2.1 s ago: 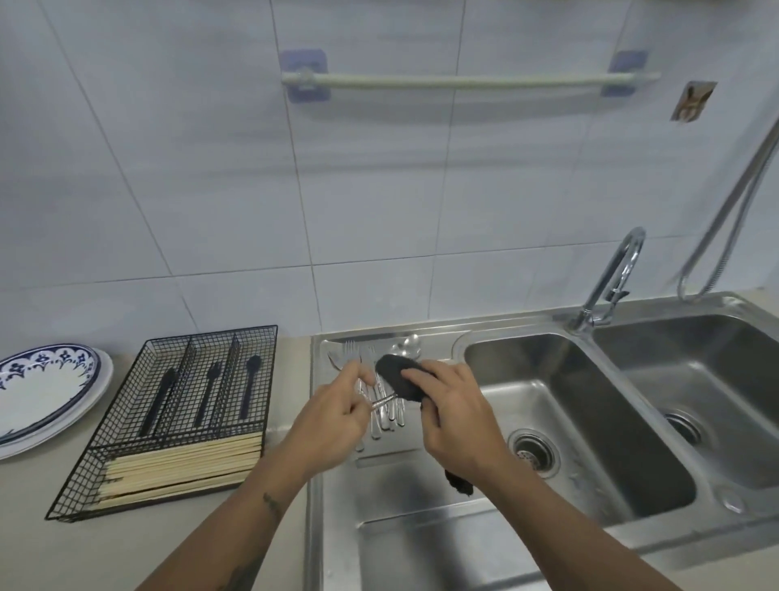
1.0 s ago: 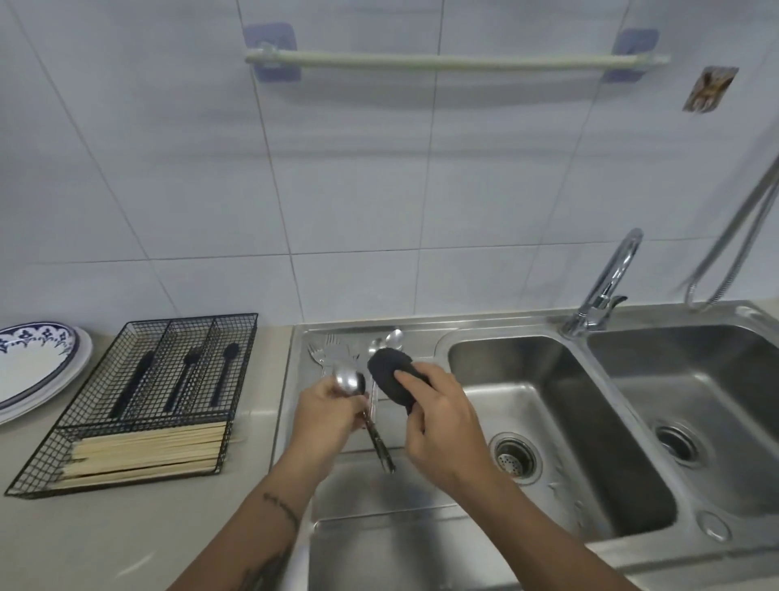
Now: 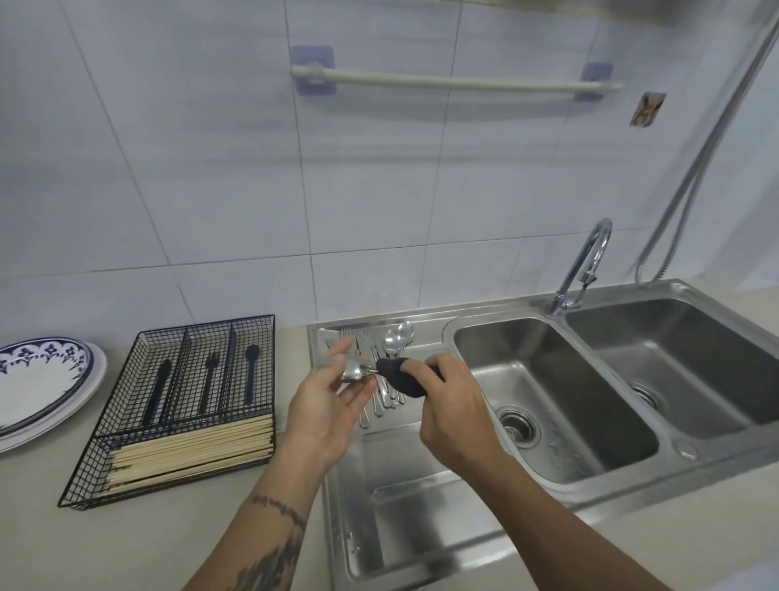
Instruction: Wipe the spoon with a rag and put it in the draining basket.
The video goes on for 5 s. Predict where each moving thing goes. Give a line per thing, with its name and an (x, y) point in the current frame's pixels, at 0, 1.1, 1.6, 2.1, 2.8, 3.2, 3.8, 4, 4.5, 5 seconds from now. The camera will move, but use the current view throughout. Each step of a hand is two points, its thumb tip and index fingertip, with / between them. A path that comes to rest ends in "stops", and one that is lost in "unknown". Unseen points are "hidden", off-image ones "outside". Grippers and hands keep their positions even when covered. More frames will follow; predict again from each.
black rag: (402, 377) (406, 368) (379, 377) (362, 382) (333, 362) (354, 369) (426, 361) (435, 364) (439, 373) (446, 375)
metal spoon: (370, 370) (383, 371) (353, 370) (332, 370) (233, 363) (264, 350) (259, 370) stops
left hand: (346, 361)/(353, 343) (357, 361)/(368, 354) (342, 354)/(344, 355) (324, 374)/(327, 371) (229, 332)/(236, 341) (263, 344)/(264, 340) (384, 360)/(386, 355) (394, 373)/(395, 364) (396, 379)/(388, 357) (385, 372)/(379, 353)
right hand: (433, 398)/(408, 364) (430, 399)/(409, 360) (411, 424)/(388, 372) (385, 430)/(364, 375) (354, 381)/(332, 352) (369, 382)/(352, 355) (439, 376)/(425, 347) (449, 378)/(434, 349) (454, 388)/(437, 360) (463, 390)/(443, 362)

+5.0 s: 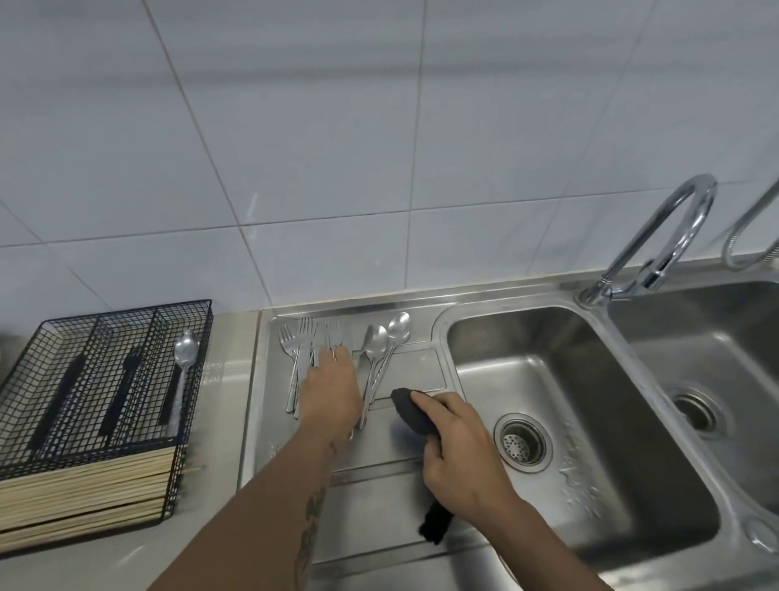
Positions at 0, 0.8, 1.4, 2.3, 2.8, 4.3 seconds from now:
black rag: (413, 412) (349, 407) (346, 435) (329, 479) (344, 474) (334, 503)
metal spoon: (359, 358) (311, 430) (286, 466) (266, 505) (281, 487) (277, 488)
left hand: (343, 386)/(340, 358) (293, 442)/(303, 431) (279, 473)/(293, 436) (235, 508)/(238, 547) (264, 514)/(273, 528) (275, 495)/(267, 481)
right hand: (433, 439)/(413, 390) (375, 493)/(351, 414) (377, 550)/(341, 456) (373, 552)/(340, 470) (388, 550)/(359, 457) (375, 579)/(342, 487)

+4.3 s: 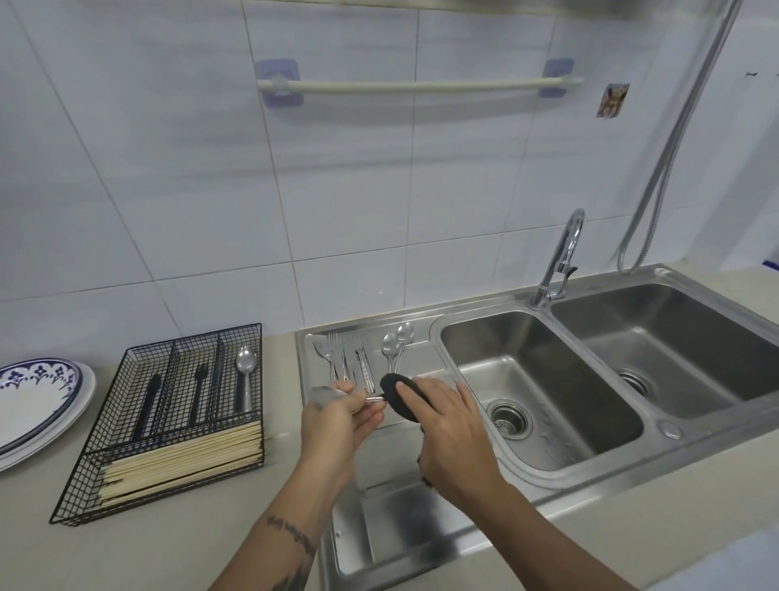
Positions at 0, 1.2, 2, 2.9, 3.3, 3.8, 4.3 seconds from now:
black rag: (399, 396) (370, 393) (412, 398) (442, 399) (431, 386) (390, 383) (386, 401)
metal spoon: (360, 397) (253, 391) (239, 379) stops
metal spoon: (391, 357) (391, 357) (391, 357) (394, 352) (378, 347) (367, 375) (364, 402)
left hand: (364, 394)/(358, 387) (251, 371)/(258, 379) (321, 361)/(328, 348) (390, 377)/(375, 364) (369, 369)/(363, 350) (366, 378)/(360, 334) (369, 396)/(363, 356)
right hand: (430, 437)/(403, 385) (398, 432)/(374, 391) (429, 401)/(409, 368) (459, 395)/(441, 370) (446, 394)/(424, 363) (424, 420)/(393, 377) (418, 440)/(388, 388)

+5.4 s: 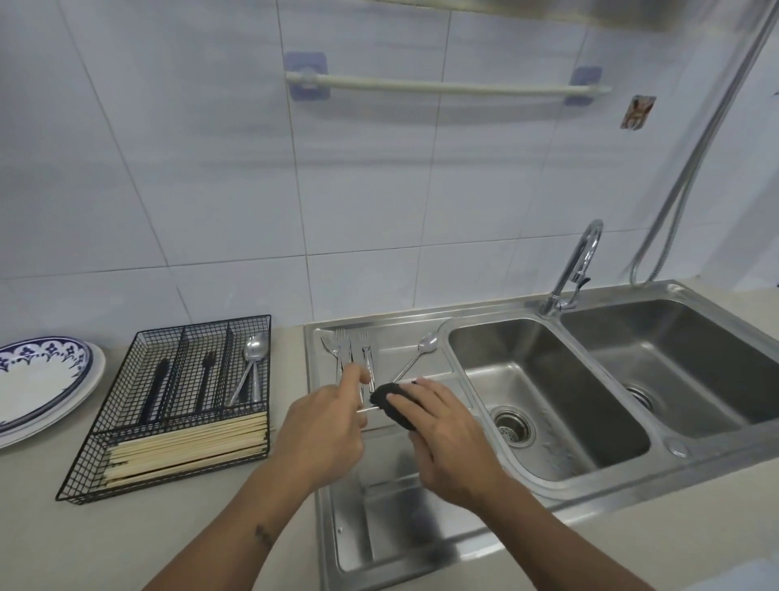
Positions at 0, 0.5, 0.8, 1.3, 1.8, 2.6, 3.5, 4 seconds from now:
black rag: (392, 403) (412, 394) (401, 417) (409, 389) (442, 396) (393, 409) (441, 416) (413, 400)
metal spoon: (366, 409) (377, 413) (373, 414) (383, 405) (371, 426) (367, 390) (405, 417) (389, 397)
left hand: (363, 407)/(372, 374) (353, 411)/(369, 393) (357, 407)/(370, 386) (374, 405)/(377, 388) (380, 416)/(379, 384) (372, 396)/(367, 385) (371, 410)/(382, 400) (357, 388)/(364, 381)
right hand: (416, 431)/(394, 392) (439, 417)/(420, 378) (428, 445)/(403, 395) (432, 406)/(406, 371) (460, 414)/(439, 378) (412, 455)/(394, 393) (458, 436)/(438, 402) (439, 439)/(418, 385)

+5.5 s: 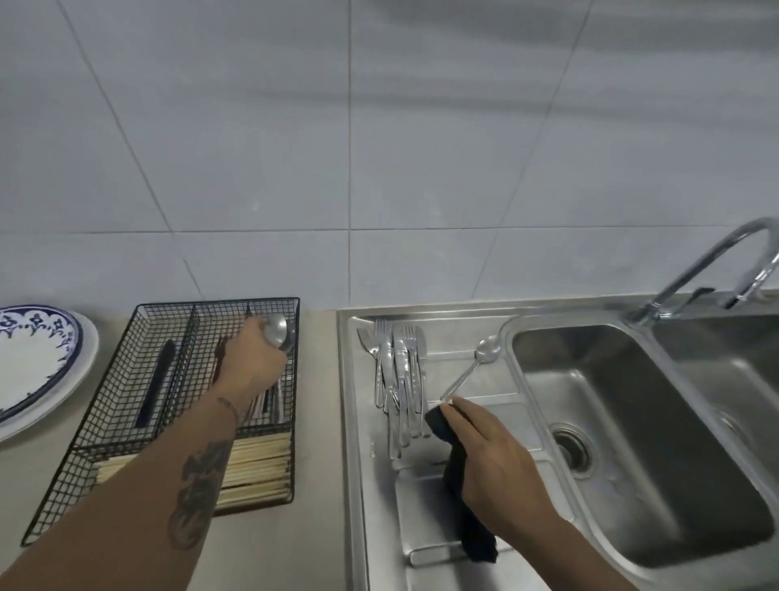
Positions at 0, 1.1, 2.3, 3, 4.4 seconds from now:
black rag: (458, 475) (517, 473) (540, 428) (445, 409) (489, 465)
metal spoon: (270, 347) (264, 367) stops
metal spoon: (470, 369) (474, 365) (456, 368) (424, 399) (442, 473)
left hand: (282, 353)/(268, 328) (457, 385)/(462, 370) (421, 401)/(438, 373) (427, 410)/(430, 400) (417, 476)/(436, 507)
right hand: (471, 471)/(444, 413) (548, 464)/(517, 422) (566, 447)/(537, 409) (479, 459)/(453, 401) (540, 523)/(489, 454)

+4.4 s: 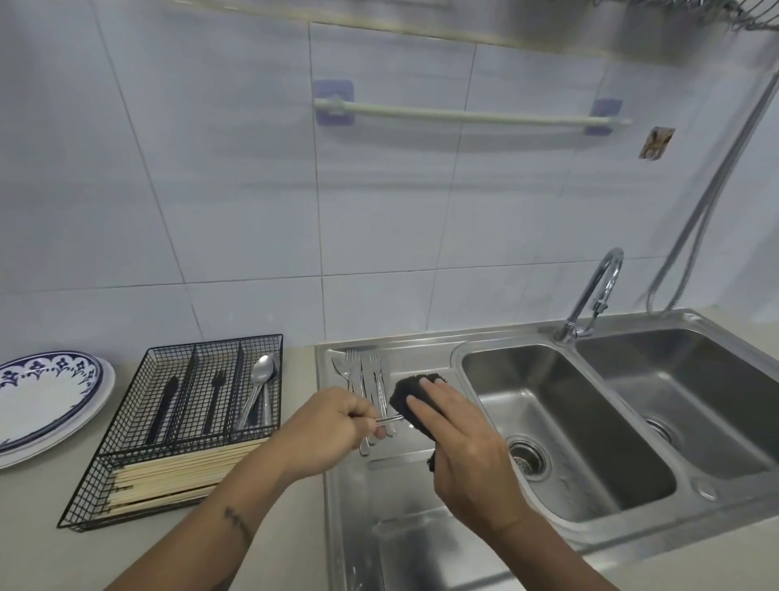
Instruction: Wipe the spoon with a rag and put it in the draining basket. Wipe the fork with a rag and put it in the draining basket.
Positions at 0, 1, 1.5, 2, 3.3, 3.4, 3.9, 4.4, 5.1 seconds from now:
black rag: (414, 401) (451, 394) (425, 394) (421, 390) (402, 410) (416, 428) (367, 403) (387, 405) (416, 420)
metal spoon: (387, 419) (377, 423) (390, 382) (388, 383) (365, 402) (350, 408) (275, 402) (265, 371) (250, 390)
left hand: (368, 418)/(382, 436) (382, 411)/(384, 418) (382, 388)/(383, 384) (380, 388)/(383, 385) (342, 402)/(345, 395) (326, 402)/(332, 394) (279, 376)/(286, 389) (270, 348)/(272, 364) (355, 398)/(359, 392)
right hand: (447, 432)/(415, 396) (473, 416)/(446, 377) (448, 443)/(424, 386) (442, 421)/(415, 377) (419, 454)/(398, 403) (431, 467)/(410, 418) (383, 425)/(362, 393) (403, 420)/(380, 391) (430, 418)/(410, 388)

